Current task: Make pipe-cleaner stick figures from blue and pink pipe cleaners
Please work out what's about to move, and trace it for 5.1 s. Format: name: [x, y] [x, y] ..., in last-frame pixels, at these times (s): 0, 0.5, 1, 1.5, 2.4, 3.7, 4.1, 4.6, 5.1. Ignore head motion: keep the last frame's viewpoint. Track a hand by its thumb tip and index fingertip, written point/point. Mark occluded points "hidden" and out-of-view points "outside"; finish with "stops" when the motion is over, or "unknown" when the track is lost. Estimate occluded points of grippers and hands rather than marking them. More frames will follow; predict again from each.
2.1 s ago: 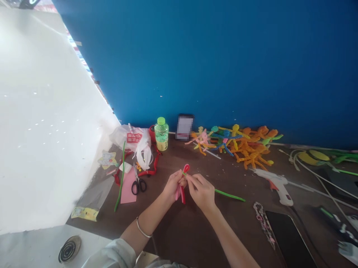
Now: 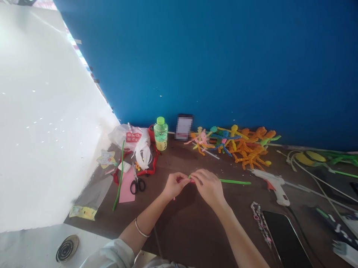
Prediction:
folded pink pipe cleaners: [185, 182] [185, 181] [184, 179] [184, 181] [179, 189] [181, 178] [181, 180] [182, 182] [182, 184]
green pipe cleaner: [220, 181] [212, 180] [212, 182] [210, 180] [212, 172] [215, 175] [215, 195] [198, 221] [198, 222]
left hand: [190, 179]/[189, 181] [188, 177]/[188, 180] [186, 177]/[189, 177] [187, 178]/[189, 182] [187, 178]/[186, 179] [185, 175]/[185, 178] [182, 171]/[182, 174] [185, 174]/[185, 179] [186, 174]/[187, 180]
right hand: [194, 176]/[192, 177] [192, 179]/[191, 177] [192, 177]/[191, 177] [193, 178]/[190, 180] [194, 181]/[189, 184] [194, 176]/[188, 173] [189, 181]/[184, 180] [191, 173]/[191, 171] [193, 171]/[192, 178]

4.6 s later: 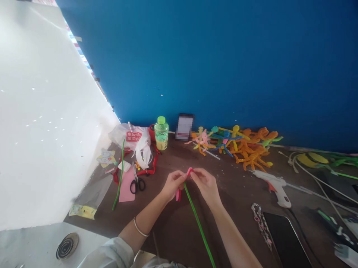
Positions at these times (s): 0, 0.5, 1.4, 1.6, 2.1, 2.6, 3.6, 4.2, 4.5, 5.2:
folded pink pipe cleaners: [182, 182] [183, 185] [183, 173] [186, 173] [187, 174] [186, 174] [188, 173] [187, 173] [187, 173] [186, 171]
green pipe cleaner: [199, 222] [198, 223] [200, 211] [201, 209] [194, 197] [191, 192] [185, 174] [209, 211] [209, 211] [195, 158]
right hand: [191, 173]/[191, 172] [194, 171]/[193, 178] [193, 171]/[192, 173] [191, 171]/[189, 172] [192, 170]/[190, 175] [191, 170]/[189, 176] [194, 171]/[194, 182] [194, 171]/[189, 175] [192, 171]/[188, 176] [192, 171]/[193, 182]

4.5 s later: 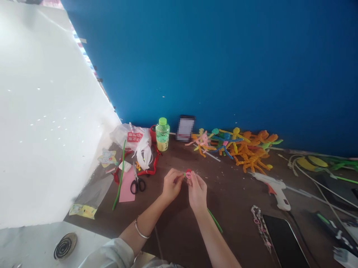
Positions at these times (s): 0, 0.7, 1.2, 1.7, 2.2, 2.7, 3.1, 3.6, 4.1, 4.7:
folded pink pipe cleaners: [187, 174] [186, 172] [186, 173] [184, 180] [184, 182] [179, 180] [177, 176] [178, 178] [184, 184] [183, 176]
green pipe cleaner: [209, 212] [195, 160] [195, 158] [194, 186] [194, 187] [201, 192] [195, 181] [199, 181] [220, 181] [217, 176]
left hand: [183, 176]/[185, 176] [181, 177]/[184, 176] [180, 176]/[185, 174] [185, 176]/[187, 182] [186, 177]/[188, 183] [181, 171]/[185, 177] [179, 169]/[182, 172] [181, 171]/[180, 175] [187, 182]/[186, 186] [183, 177]/[183, 178]
right hand: [193, 172]/[188, 177] [193, 172]/[193, 183] [194, 172]/[189, 179] [194, 173]/[192, 180] [192, 172]/[189, 178] [191, 171]/[188, 173] [186, 177]/[186, 179] [192, 175]/[191, 177] [196, 178]/[193, 180] [190, 174]/[189, 176]

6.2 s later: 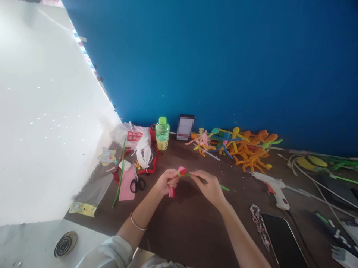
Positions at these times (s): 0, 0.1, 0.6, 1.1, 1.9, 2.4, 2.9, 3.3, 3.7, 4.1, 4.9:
folded pink pipe cleaners: [176, 180] [177, 182] [186, 184] [179, 171] [170, 169] [169, 168] [171, 164] [171, 175] [175, 182] [183, 182] [176, 170]
green pipe cleaner: [201, 179] [203, 179] [213, 177] [199, 182] [182, 173] [181, 172] [180, 173] [181, 172] [188, 177] [192, 176] [185, 170]
left hand: [177, 173]/[175, 177] [179, 176]/[176, 181] [187, 184]/[188, 188] [178, 172]/[181, 172] [170, 164]/[171, 170] [169, 163]/[170, 165] [170, 164]/[171, 164] [171, 165]/[169, 170] [176, 176]/[171, 178] [186, 184]/[185, 186] [178, 172]/[177, 171]
right hand: [193, 176]/[189, 175] [194, 175]/[190, 175] [197, 176]/[194, 176] [193, 178]/[188, 176] [189, 179]/[183, 176] [189, 181]/[183, 178] [189, 183]/[182, 181] [192, 181]/[185, 179] [199, 177]/[193, 177] [204, 172]/[198, 173] [197, 180]/[190, 180]

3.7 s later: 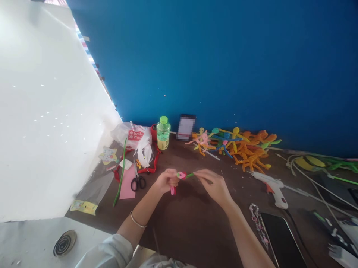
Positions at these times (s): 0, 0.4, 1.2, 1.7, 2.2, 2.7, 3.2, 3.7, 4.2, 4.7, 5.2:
folded pink pipe cleaners: [176, 181] [184, 181] [177, 169] [171, 165] [174, 174] [175, 179] [183, 180] [180, 174] [177, 168] [175, 167] [173, 166]
green pipe cleaner: [189, 176] [192, 175] [186, 169] [179, 165] [178, 167] [182, 171] [189, 178] [187, 172] [183, 166] [178, 163] [179, 164]
left hand: [177, 175]/[172, 177] [187, 183]/[186, 185] [179, 171]/[178, 170] [172, 165]/[171, 167] [173, 164]/[170, 170] [176, 168]/[171, 173] [184, 179]/[180, 181] [181, 175]/[180, 178] [178, 169]/[178, 171] unknown
right hand: [200, 175]/[194, 176] [205, 171]/[198, 172] [197, 178]/[191, 179] [191, 178]/[184, 176] [189, 176]/[183, 175] [193, 175]/[190, 175] [200, 173]/[195, 173] [197, 173]/[192, 174] [195, 173]/[189, 173] [189, 174]/[184, 174] [187, 176]/[182, 174]

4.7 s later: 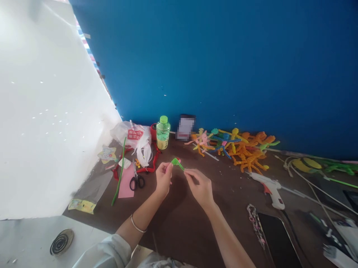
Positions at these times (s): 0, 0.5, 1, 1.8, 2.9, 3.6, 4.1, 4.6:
folded pink pipe cleaners: [174, 167] [172, 166] [180, 171] [192, 172] [191, 189] [189, 183] [186, 179] [193, 179]
green pipe cleaner: [177, 163] [178, 163] [186, 170] [198, 173] [199, 186] [202, 186] [199, 179] [198, 180]
right hand: [188, 174]/[183, 173] [186, 176]/[181, 174] [195, 181]/[190, 180] [207, 181]/[204, 179] [205, 186]/[204, 184] stops

